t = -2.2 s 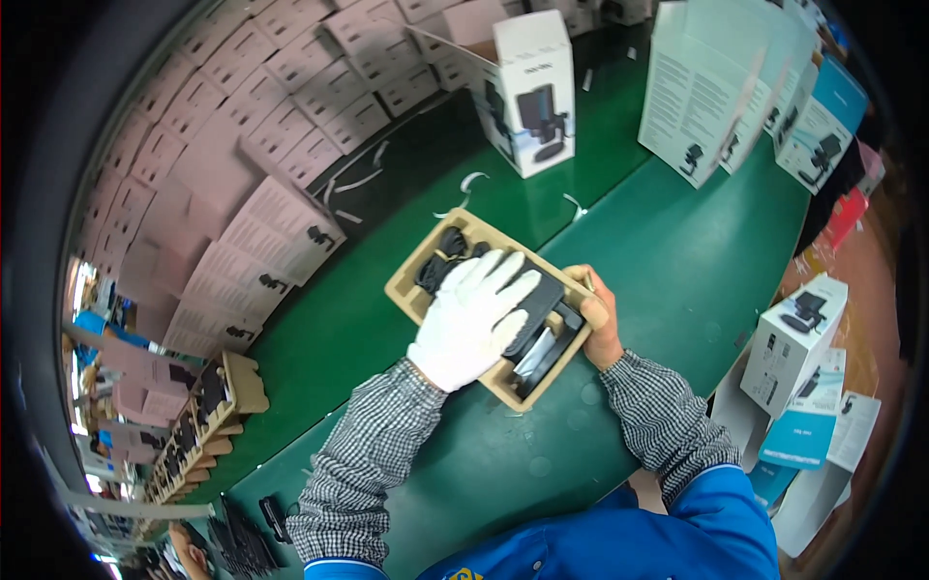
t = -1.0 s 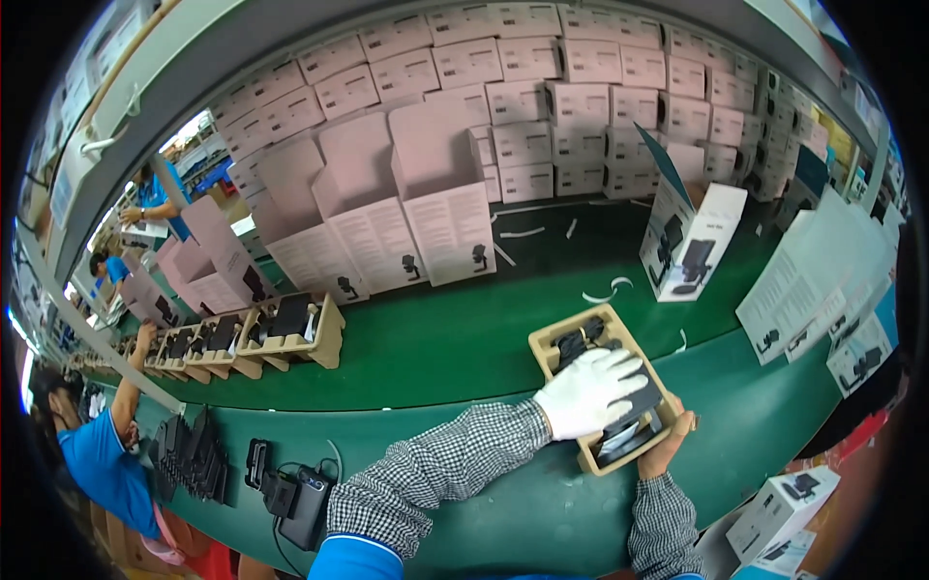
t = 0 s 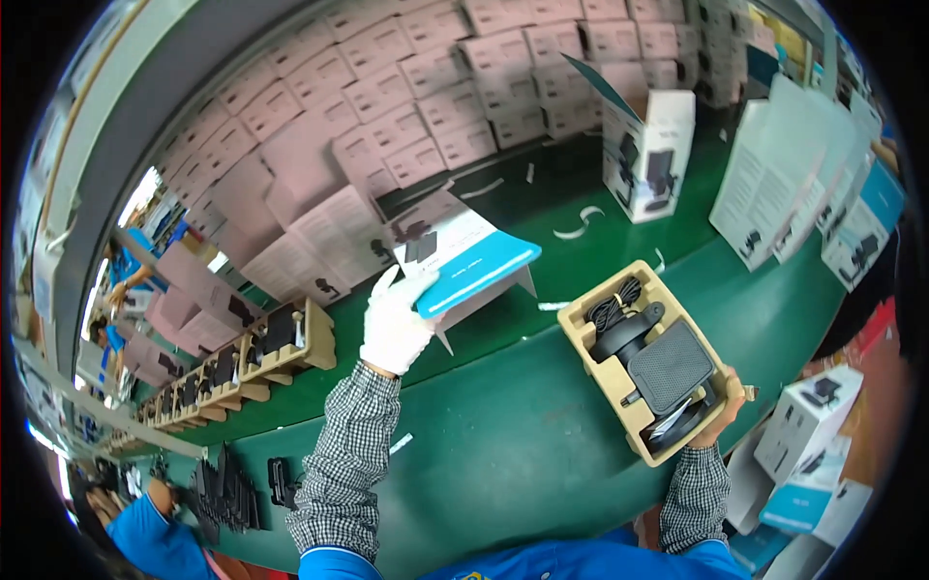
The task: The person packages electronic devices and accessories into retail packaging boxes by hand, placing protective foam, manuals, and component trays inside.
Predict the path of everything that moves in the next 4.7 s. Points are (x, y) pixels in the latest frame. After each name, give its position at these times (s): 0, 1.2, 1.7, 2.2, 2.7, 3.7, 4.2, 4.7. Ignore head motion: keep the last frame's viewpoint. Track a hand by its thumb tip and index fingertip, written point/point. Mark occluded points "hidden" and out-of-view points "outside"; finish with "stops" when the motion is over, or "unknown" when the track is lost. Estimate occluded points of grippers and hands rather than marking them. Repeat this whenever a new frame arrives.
pulp tray with microphone: (646, 362) (716, 397) (693, 405) hidden hidden hidden hidden hidden
white and teal microphone box: (457, 261) (680, 322) (677, 341) (627, 371) (618, 373) (611, 371) (609, 375) (599, 370)
small tape-wrapped blade: (746, 393) (774, 389) (744, 439) (732, 429) (718, 417) (716, 412) (716, 415) (728, 392)
white adhesive tape strip: (482, 280) hidden hidden (706, 437) (686, 441) (677, 445) (677, 447) (687, 486)
left hand: (440, 288)/(419, 252) (684, 367)/(666, 347) (698, 400)/(684, 370) (665, 439)/(668, 407) (655, 444)/(663, 423) (653, 442)/(659, 423) (654, 444)/(659, 426) (649, 449)/(656, 425)
right hand: (730, 376)/(710, 362) (761, 387)/(749, 379) (736, 425)/(726, 435) (706, 430)/(705, 426) (723, 422)/(726, 423) (705, 420)/(727, 419) (701, 427)/(725, 426) (731, 446)/(743, 447)

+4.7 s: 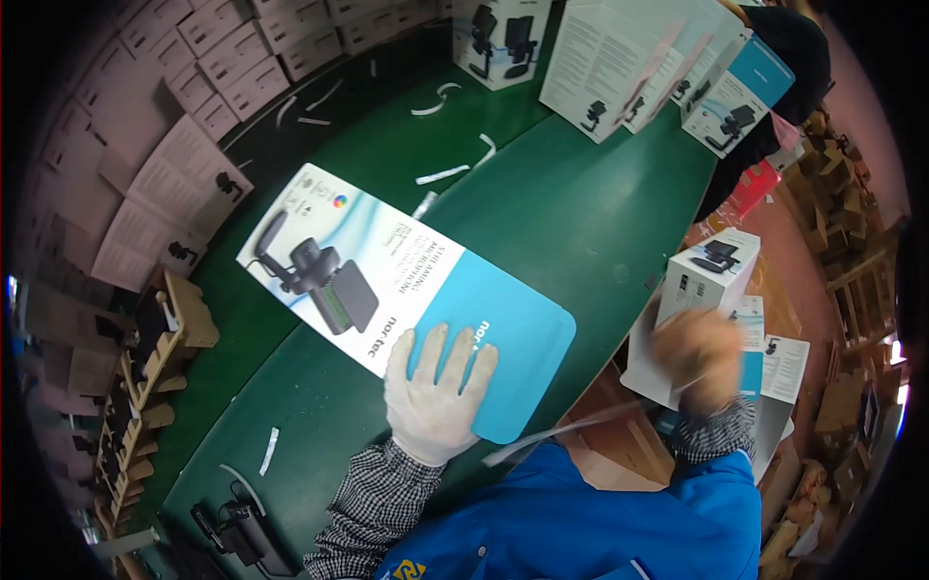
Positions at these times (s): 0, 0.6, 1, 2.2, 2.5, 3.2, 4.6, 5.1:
white and teal microphone box: (380, 287) (210, 211) outside (411, 61) stops
pulp tray with microphone: (171, 316) (171, 316) (171, 316) (171, 316) (171, 316) (171, 316) (499, 404) (539, 396)
white and teal microphone box: (192, 181) (192, 181) (192, 181) (180, 129) (102, 241) (95, 265) (237, 424) (230, 390)
small tape-wrapped blade: (603, 286) (617, 247) (687, 228) (639, 249) (572, 242) (113, 324) (654, 453) hidden
white adhesive tape strip: (566, 428) (575, 230) (612, 212) (611, 221) (575, 221) (540, 305) stops
left hand: (490, 387)/(488, 354) (187, 108)/(224, 131) outside (106, 114)/(106, 118) (71, 250)/(69, 252) (71, 337)/(76, 342) outside (220, 579)/(192, 567)
right hand: (622, 364)/(642, 362) (598, 249)/(605, 262) (679, 231)/(680, 224) (621, 254)/(629, 246) (562, 250)/(569, 260) (109, 337)/(117, 335) (650, 449)/(609, 464) (653, 438)/(615, 484)

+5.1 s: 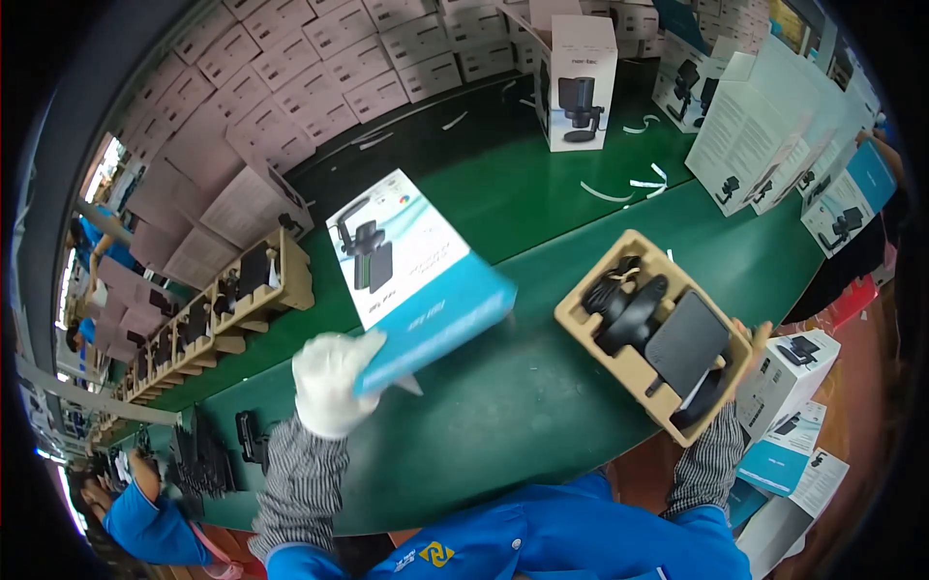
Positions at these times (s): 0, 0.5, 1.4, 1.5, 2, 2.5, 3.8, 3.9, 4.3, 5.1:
pulp tray with microphone: (656, 336) (632, 384) (579, 383) (577, 376) (566, 378) (563, 386) hidden hidden hidden hidden
white and teal microphone box: (406, 268) (478, 243) (519, 284) (512, 274) (492, 282) (423, 332) (431, 387) (429, 391) (424, 376) (408, 360)
small tape-wrapped blade: hidden hidden hidden hidden (630, 326) (547, 436) (622, 439) (607, 440) (585, 418) (566, 404)
white adhesive tape strip: hidden hidden hidden hidden hidden hidden (534, 467) (533, 472) (530, 458) (518, 445)
left hand: (388, 365)/(375, 330) (449, 265)/(438, 247) (539, 345)/(531, 310) (534, 343)/(529, 307) (518, 350)/(508, 312) (467, 402)/(454, 366) (495, 466)/(497, 437) (497, 470)/(497, 441) (492, 457)/(490, 428) (473, 440)/(476, 412)
right hand: (749, 311)/(731, 335) (767, 369)/(729, 384) (671, 328)/(644, 344) (666, 318)/(647, 334) (639, 349)/(644, 360) (540, 421)/(559, 422) (617, 451)/(612, 445) (610, 446)/(609, 446) (572, 425)/(597, 431) (546, 413)/(578, 414)

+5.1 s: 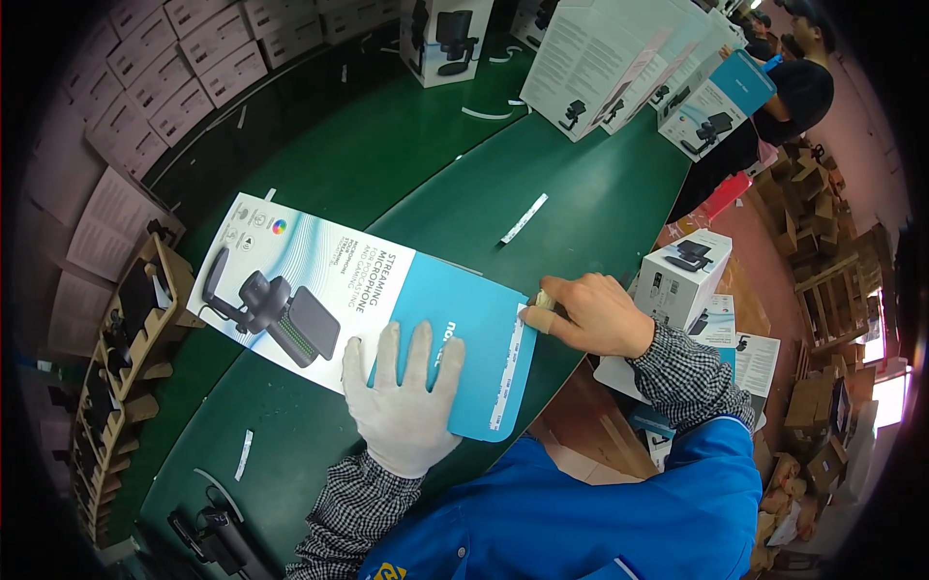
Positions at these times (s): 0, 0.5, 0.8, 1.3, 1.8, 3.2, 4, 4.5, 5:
white and teal microphone box: (341, 307) (346, 310) (318, 300) (231, 5) (331, 44) stops
pulp tray with microphone: (148, 294) (148, 294) (148, 294) (148, 294) (148, 294) hidden (62, 435) hidden hidden
white and teal microphone box: (123, 229) (123, 229) (123, 229) (123, 229) (123, 229) (85, 289) (105, 344) (103, 327) (121, 323)
small tape-wrapped blade: (544, 299) (575, 235) (587, 208) (599, 213) (458, 295) hidden hidden hidden hidden
white adhesive tape strip: (508, 367) (629, 224) (540, 220) (505, 203) stops
left hand: (457, 381)/(453, 341) (454, 407)/(442, 357) (391, 369)/(370, 318) (140, 15)/(159, 19) unknown
right hand: (529, 314)/(558, 308) (638, 198)/(641, 227) (564, 212)/(593, 217) (582, 203)/(594, 219) (444, 291)/(452, 269) unknown

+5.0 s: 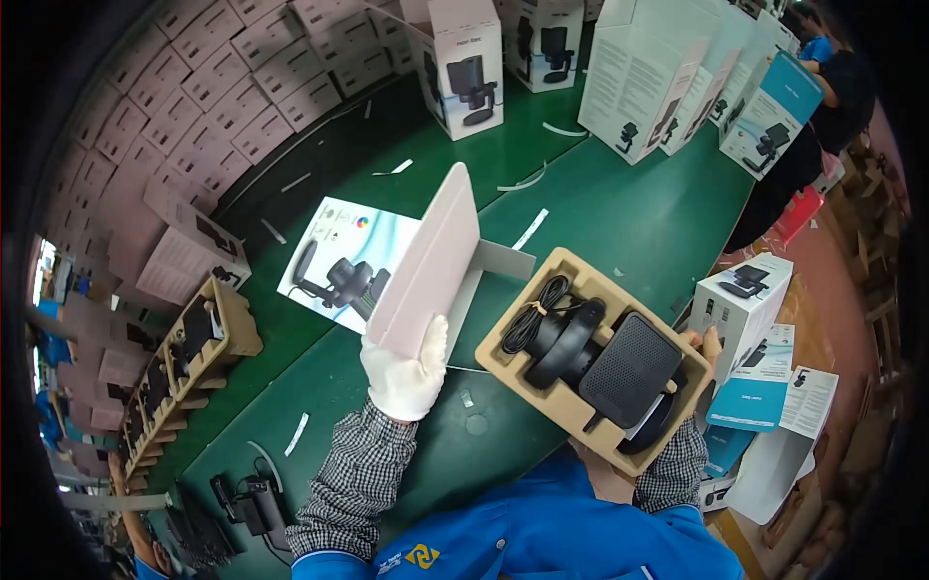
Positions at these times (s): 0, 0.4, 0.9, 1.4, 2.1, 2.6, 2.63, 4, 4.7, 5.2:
pulp tray with microphone: (595, 360) (586, 366) (577, 346) (563, 335) (675, 314) (646, 320) (632, 314) hidden hidden hidden
white and teal microphone box: (389, 273) (389, 265) (390, 270) (394, 278) (405, 268) (424, 268) (425, 270) (493, 297) (486, 277) (433, 66)
small tape-wrapped blade: hidden hidden (681, 302) (667, 292) (641, 349) (740, 364) (728, 358) (704, 290) (708, 238) (727, 246)
white adhesive tape strip: hidden hidden hidden hidden hidden hidden hidden (608, 392) (625, 251) (596, 263)
left hand: (431, 321)/(406, 289) (442, 312)/(411, 283) (482, 324)/(447, 289) (483, 320)/(464, 287) (590, 305)/(557, 268) (633, 302)/(600, 269) (638, 304)/(607, 269) (653, 351)/(656, 307) (628, 294)/(628, 247) outside
right hand: (711, 321)/(693, 332) (699, 330)/(681, 345) (678, 292)/(660, 312) (660, 278)/(642, 300) (642, 347)/(644, 318) (710, 357)/(696, 347) (698, 351)/(681, 342) (699, 293)/(710, 307) (695, 246)/(711, 245) (721, 245)/(723, 242)

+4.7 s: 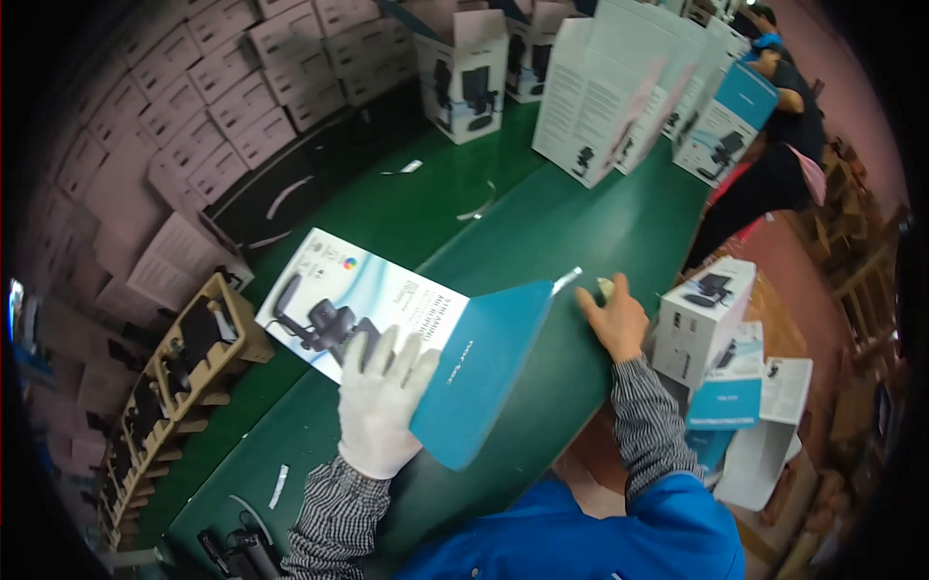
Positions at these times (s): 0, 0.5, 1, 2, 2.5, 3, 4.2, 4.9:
white and teal microphone box: (389, 331) (335, 133) (343, 131) stops
pulp tray with microphone: (208, 331) (208, 331) (208, 331) (248, 331) (435, 390) (441, 389) (443, 391) (453, 440)
white and teal microphone box: (186, 261) (186, 261) (186, 261) (72, 328) (183, 412) (204, 419) (159, 436) (194, 464)
small tape-wrapped blade: (605, 287) (622, 298) (613, 341) (158, 401) (485, 525) (463, 433) (476, 443) (492, 511)
white adhesive tape strip: (566, 280) (536, 294) stops
left hand: (424, 385)/(419, 344) (223, 111)/(245, 108) (215, 238)/(208, 202) (78, 357)/(77, 353) (209, 469)/(200, 453) (231, 521)/(201, 512) (157, 474)/(141, 448) (227, 505)/(208, 471)
right hand: (587, 298)/(611, 294) (612, 299)/(619, 294) (613, 342)/(609, 335) (158, 423)/(160, 417) (459, 517)/(466, 523) (457, 426)/(428, 437) (477, 437)/(444, 465) (502, 500)/(459, 523)

